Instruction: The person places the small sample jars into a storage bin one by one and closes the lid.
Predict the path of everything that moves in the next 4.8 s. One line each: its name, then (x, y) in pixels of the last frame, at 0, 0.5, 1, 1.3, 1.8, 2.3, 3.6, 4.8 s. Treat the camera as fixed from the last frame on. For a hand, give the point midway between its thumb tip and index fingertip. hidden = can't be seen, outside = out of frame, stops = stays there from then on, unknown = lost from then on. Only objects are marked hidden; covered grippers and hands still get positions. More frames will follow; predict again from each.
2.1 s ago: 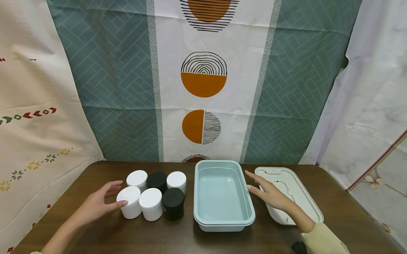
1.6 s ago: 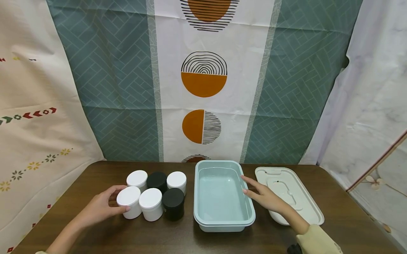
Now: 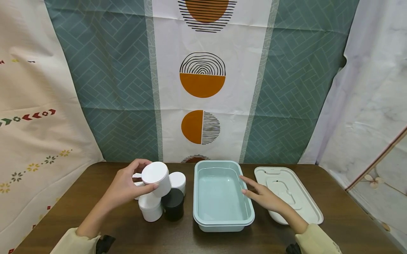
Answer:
white plastic jar: (157, 179) (193, 182) (223, 196) (229, 201) (234, 206) stops
left hand: (153, 176) (190, 179) (219, 192) (226, 199) (232, 205) (232, 207) (145, 171) (135, 180)

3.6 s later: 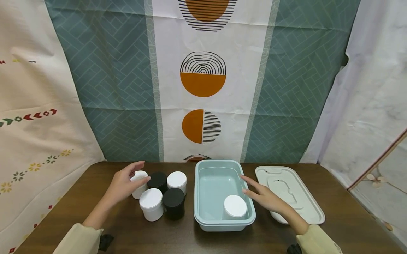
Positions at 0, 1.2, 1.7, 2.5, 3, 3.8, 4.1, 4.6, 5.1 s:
white plastic jar: (139, 183) (138, 183) (133, 172) (159, 165) (194, 179) (212, 202) (212, 205) stops
left hand: (145, 170) (136, 179) (129, 166) (156, 161) (191, 175) (212, 200) (212, 204) (211, 207) (207, 202)

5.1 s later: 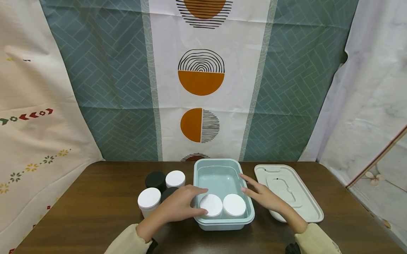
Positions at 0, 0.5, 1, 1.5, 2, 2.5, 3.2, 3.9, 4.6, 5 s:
white plastic jar: (149, 202) (149, 202) (149, 202) (150, 204) (148, 202) (149, 188) (186, 176) (222, 180) (227, 185) (230, 187)
left hand: (205, 201) (169, 189) (149, 195) (149, 199) (146, 198) (146, 183) (183, 173) (220, 176) (226, 182) (227, 183)

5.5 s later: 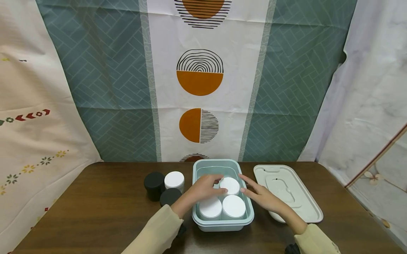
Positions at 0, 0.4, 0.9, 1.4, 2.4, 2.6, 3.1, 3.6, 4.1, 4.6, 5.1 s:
black plastic jar: (155, 186) (155, 186) (155, 186) (155, 186) (154, 185) (151, 181) (152, 169) (170, 165) (197, 169) (208, 177) (209, 183)
left hand: (224, 184) (207, 178) (176, 171) (155, 173) (151, 178) (149, 174) (149, 161) (168, 158) (194, 162) (206, 171) (209, 179)

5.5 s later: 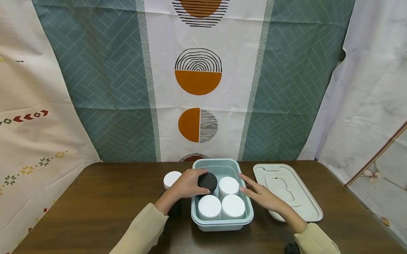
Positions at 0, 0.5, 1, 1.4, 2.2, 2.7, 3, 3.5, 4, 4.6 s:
black plastic jar: (175, 209) (175, 209) (175, 209) (175, 209) (175, 209) (170, 203) (170, 202) (171, 185) (193, 166) (215, 159)
left hand: (207, 181) (207, 183) (206, 184) (192, 182) (169, 197) (170, 199) (169, 197) (171, 179) (191, 160) (213, 155)

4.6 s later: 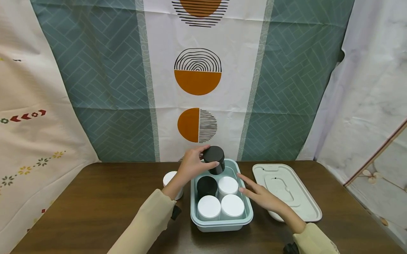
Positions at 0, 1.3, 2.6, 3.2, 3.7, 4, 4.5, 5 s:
black plastic jar: (214, 159) (226, 171) stops
white plastic jar: (172, 184) (172, 184) (172, 184) (172, 184) (171, 185) (171, 180) (182, 162) (200, 158)
left hand: (212, 155) (221, 169) (180, 172) (171, 181) (170, 181) (170, 177) (182, 159) (197, 154)

